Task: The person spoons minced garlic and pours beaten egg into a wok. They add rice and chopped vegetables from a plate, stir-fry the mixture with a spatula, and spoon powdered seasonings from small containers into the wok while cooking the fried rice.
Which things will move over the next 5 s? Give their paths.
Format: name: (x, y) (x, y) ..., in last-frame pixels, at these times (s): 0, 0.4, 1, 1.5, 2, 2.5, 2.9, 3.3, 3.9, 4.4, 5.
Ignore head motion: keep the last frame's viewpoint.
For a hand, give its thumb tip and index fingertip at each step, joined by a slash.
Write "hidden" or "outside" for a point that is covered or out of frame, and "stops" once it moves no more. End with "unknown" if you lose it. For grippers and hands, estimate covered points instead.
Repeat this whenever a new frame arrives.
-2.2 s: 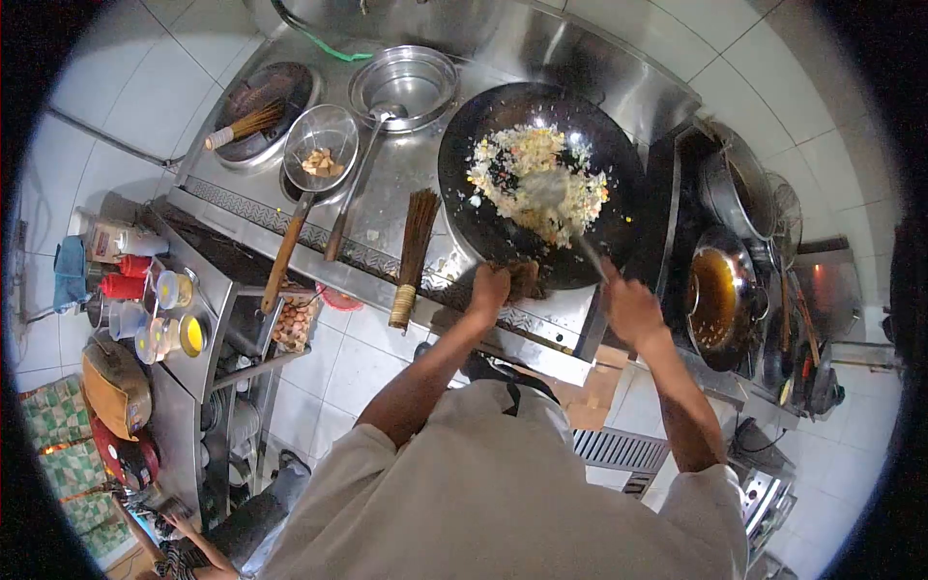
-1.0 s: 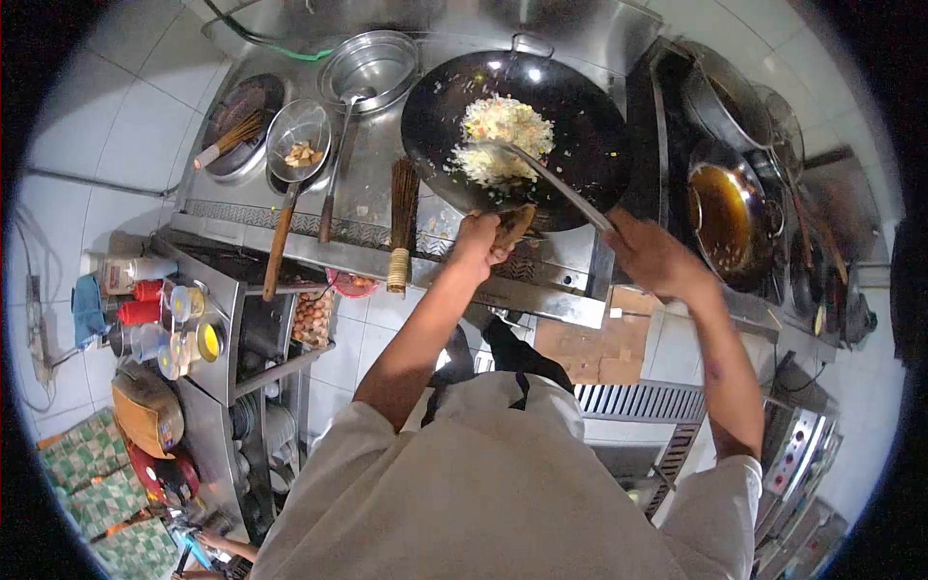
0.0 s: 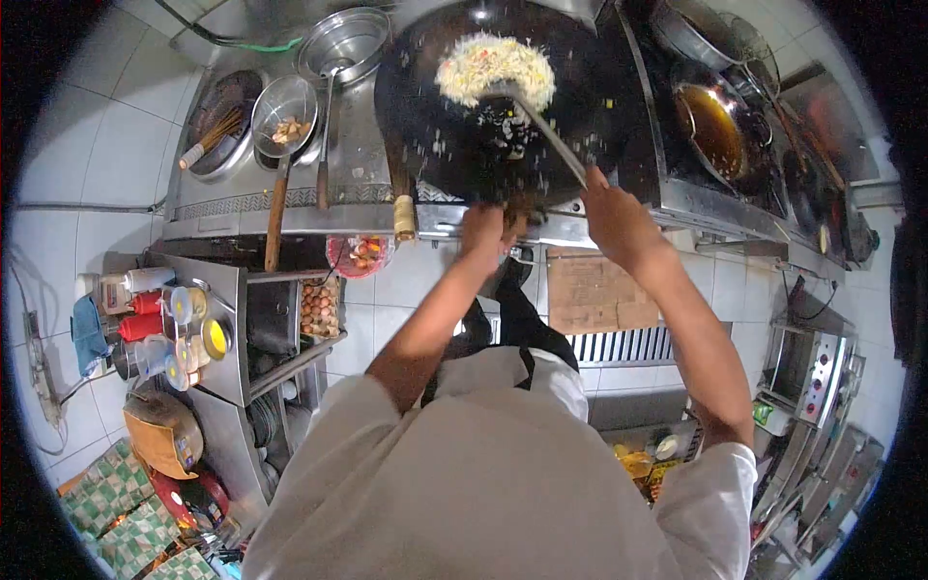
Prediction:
large black wok with fried rice: (500, 101) (492, 118) (496, 115) (497, 96) (498, 104) (499, 62) stops
long metal wok spatula: (551, 139) (556, 169) (567, 157) (552, 153) (566, 161) (530, 88) (525, 98) (525, 69) (524, 72) (523, 96) (552, 112)
folded brown cloth: (516, 219) (504, 205) (514, 223) (506, 192) (513, 227) (511, 141) (486, 144) (458, 204) (425, 285) (431, 299) (505, 286)
left hand: (499, 193)/(507, 194) (486, 192)/(495, 191) (497, 197)/(507, 193) (490, 184)/(500, 179) (502, 202)/(507, 202) (493, 132)/(494, 135) (465, 139)/(470, 145) (433, 191)/(437, 191) (410, 273)/(412, 277) (416, 289)/(420, 296) (490, 275)/(486, 282)
right hand: (592, 203)/(603, 182) (593, 225)/(598, 210) (609, 213)/(614, 206) (605, 220)/(610, 207) (595, 212)/(596, 209) (573, 132)/(572, 122) (575, 134)/(571, 120) (569, 110)/(574, 102) (553, 105)/(567, 108) (555, 128)/(570, 126) (590, 128)/(597, 108)

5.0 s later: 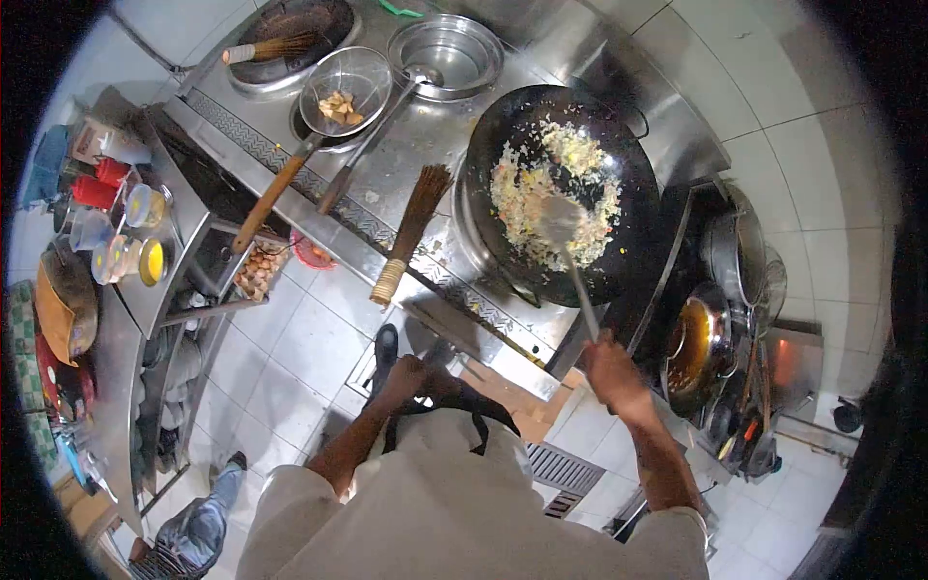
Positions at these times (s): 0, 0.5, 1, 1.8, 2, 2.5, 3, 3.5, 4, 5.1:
large black wok with fried rice: (563, 194) (563, 194) (563, 194) (563, 194) (563, 194) (563, 194) (563, 194) (566, 197) (535, 250) (488, 316)
long metal wok spatula: (580, 287) (658, 247) (598, 271) (577, 300) (535, 260) (638, 320) (678, 209) (594, 263) (583, 406) (457, 440)
folded brown cloth: (439, 383) hidden hidden (284, 348) (272, 336) (271, 339) (477, 307) (519, 296) (492, 374) (374, 433)
left hand: (432, 368)/(424, 368) (466, 358)/(461, 354) (407, 359)/(402, 358) (285, 334)/(282, 340) (269, 318)/(267, 327) (261, 316)/(264, 321) (459, 246)/(485, 286) (520, 262)/(520, 273) (492, 356)/(497, 355) (355, 426)/(368, 415)
right hand: (599, 325)/(617, 308) (712, 262)/(702, 249) (659, 301)/(649, 281) (590, 354)/(598, 329) (551, 312)/(558, 292) (692, 338)/(686, 345) (695, 237)/(695, 240) (593, 332)/(608, 320) (593, 479)/(609, 463) (441, 483)/(469, 463)

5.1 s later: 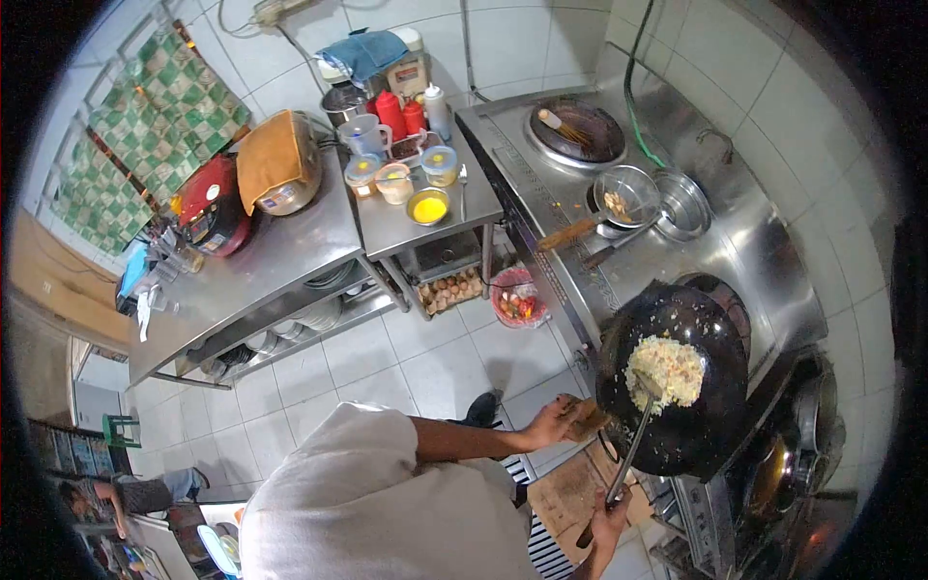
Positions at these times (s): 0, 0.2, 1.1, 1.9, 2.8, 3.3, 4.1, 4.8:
large black wok with fried rice: (673, 380) (675, 356) stops
folded brown cloth: (586, 420) (535, 405) (368, 243) (353, 211) (340, 186) (333, 170) (468, 165) (575, 269)
clear plastic tub of beige seasoning: (394, 186) (394, 186) (393, 184) (385, 197) (334, 252) (342, 224) (453, 219) (526, 308)
round orange-rimmed lid with yellow knob: (392, 177) (392, 177) (387, 173) (376, 174) (385, 201) stops
small metal spoon: (464, 191) (464, 191) hidden hidden hidden hidden (462, 199) (562, 296)
left hand: (582, 406)/(582, 408) (530, 387)/(535, 392) (358, 232)/(367, 239) (343, 201)/(354, 207) (314, 211)/(327, 212) (314, 174)/(328, 172) (436, 151)/(461, 162) (550, 242)/(566, 267)
right hand: (599, 491)/(621, 485) (614, 492)/(643, 483) (382, 166)/(382, 159) (352, 173)/(371, 147) (381, 198)/(366, 172) (367, 143)/(374, 146) (461, 159)/(460, 155) (592, 296)/(591, 289)

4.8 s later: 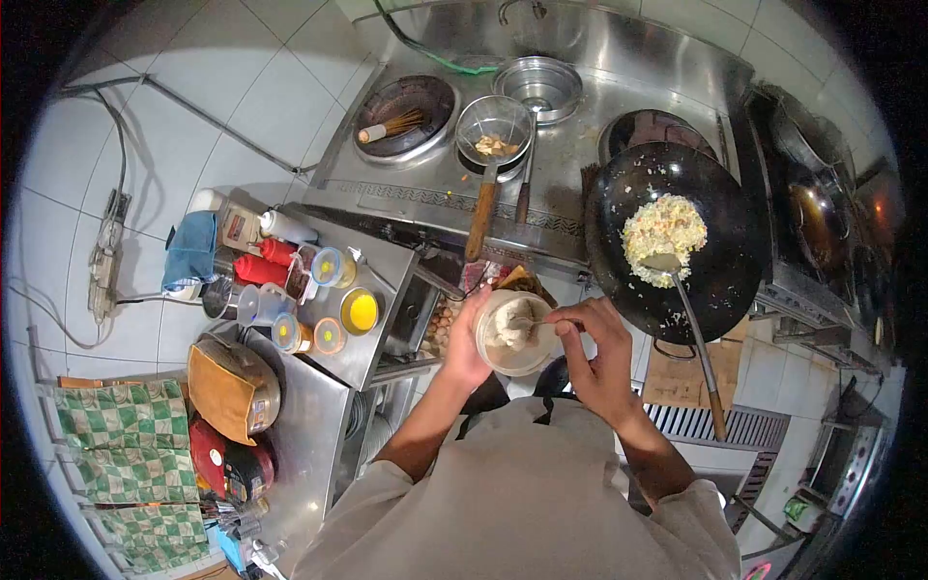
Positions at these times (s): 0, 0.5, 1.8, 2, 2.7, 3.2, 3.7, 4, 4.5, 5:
folded brown cloth: (523, 283) (534, 262) (511, 249) (513, 254) (520, 260) (511, 261) (515, 264) (520, 266) (512, 256) (509, 254)
clear plastic tub of beige seasoning: (515, 332) (523, 311) (505, 299) (507, 303) (506, 308) (497, 311) (501, 315) (504, 318) (507, 313) (508, 307)
small metal spoon: (536, 323) (538, 317) (511, 307) (501, 322) (490, 321) (491, 321) (496, 322) (495, 323) (521, 320) (520, 317)
left hand: (480, 284)/(514, 287) (493, 261)/(525, 263) (473, 253)/(502, 253) (480, 261)/(506, 260) (496, 295)/(499, 263) (479, 284)/(496, 266) (473, 277)/(501, 268) (484, 288)/(503, 268) (475, 264)/(500, 261) (472, 263)/(495, 261)
right hand: (566, 321)/(559, 316) (562, 315)/(555, 308) (526, 314)/(527, 306) (513, 337)/(512, 324) (503, 334)/(500, 323) (508, 337)/(504, 328) (505, 342)/(503, 331) (505, 341)/(505, 330) (548, 322)/(544, 321) (551, 325)/(543, 321)

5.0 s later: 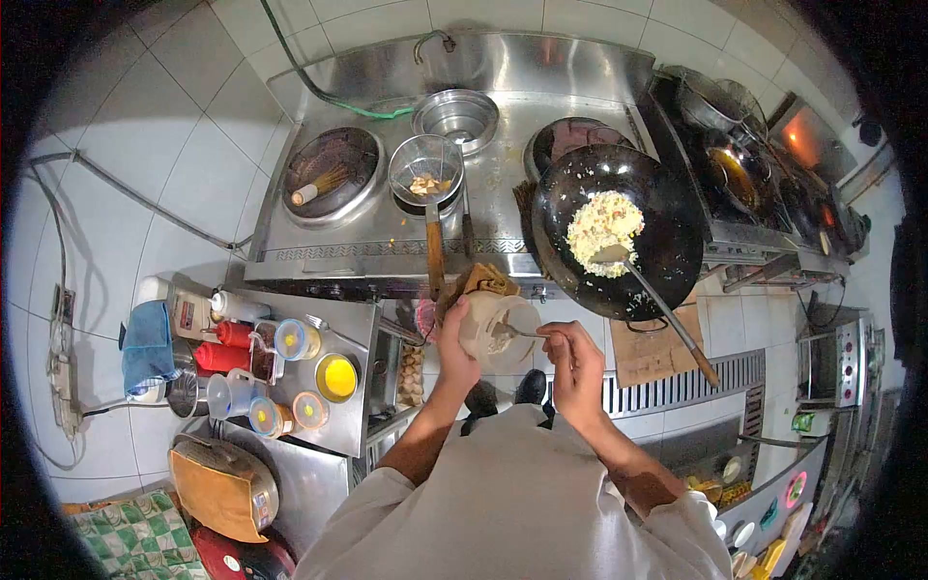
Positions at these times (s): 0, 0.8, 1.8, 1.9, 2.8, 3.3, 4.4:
folded brown cloth: (487, 281) (466, 288) (466, 287) (464, 286) (465, 286) (478, 286) (523, 269)
clear plastic tub of beige seasoning: (499, 331) (483, 335) (483, 334) (482, 334) (479, 334) (488, 333) (540, 309)
small metal spoon: (523, 333) (508, 343) (503, 342) (502, 341) (504, 338) (513, 337) (655, 190)
left hand: (455, 299)/(474, 291) (434, 306)/(454, 297) (440, 303)/(460, 296) (439, 303)/(459, 296) (436, 303)/(456, 294) (446, 302)/(466, 294) (497, 290)/(513, 279)
right hand: (555, 332)/(544, 332) (539, 328)/(521, 338) (527, 329)/(514, 339) (528, 328)/(512, 339) (536, 324)/(519, 333) (547, 320)/(530, 330) (680, 179)/(671, 185)

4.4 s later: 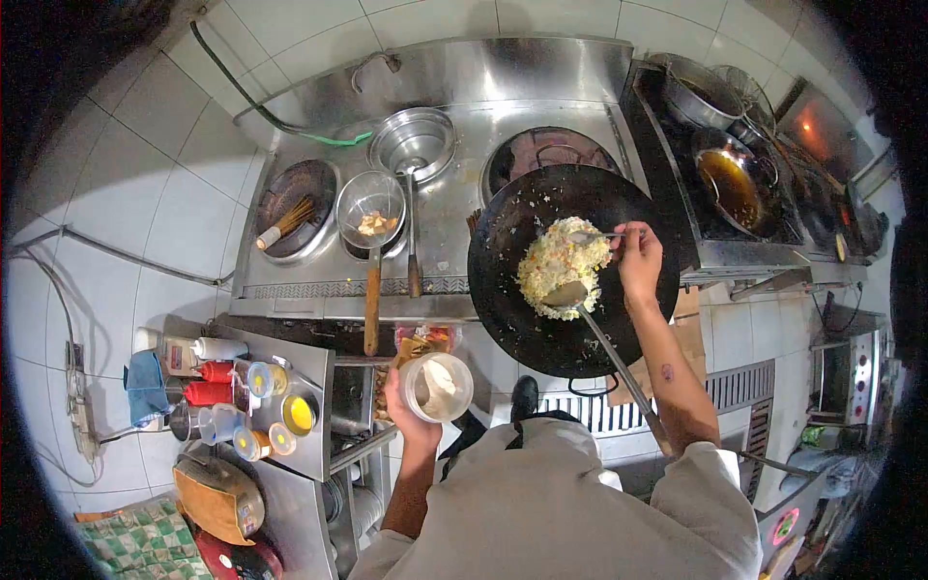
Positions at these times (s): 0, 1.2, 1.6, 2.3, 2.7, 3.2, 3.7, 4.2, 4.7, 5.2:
folded brown cloth: (420, 345) (434, 330) (436, 331) (422, 338) (415, 348) (416, 349) (408, 354) (321, 447) (275, 495) hidden
clear plastic tub of beige seasoning: (436, 387) (463, 379) (466, 379) (446, 379) (442, 389) (442, 389) (442, 393) (370, 440) (294, 513) (281, 523)
small metal spoon: (597, 235) (476, 377) (486, 378) (531, 303) (576, 243) (622, 219) (539, 254) (436, 297) hidden hidden
left hand: (388, 370)/(410, 355) (409, 354)/(434, 338) (415, 355)/(440, 340) (398, 361)/(421, 342) (392, 373)/(413, 357) (393, 373)/(414, 357) (390, 379)/(410, 362) (334, 434)/(347, 421) (278, 514)/(280, 500) (271, 527)/(269, 514)
right hand: (632, 219)/(620, 226) (500, 369)/(494, 366) (510, 352)/(499, 364) (580, 279)/(566, 292) (614, 224)/(599, 234) (657, 206)/(643, 210) (712, 174)/(702, 156) (456, 285)/(453, 279) (256, 459)/(253, 443) (271, 474)/(249, 446)

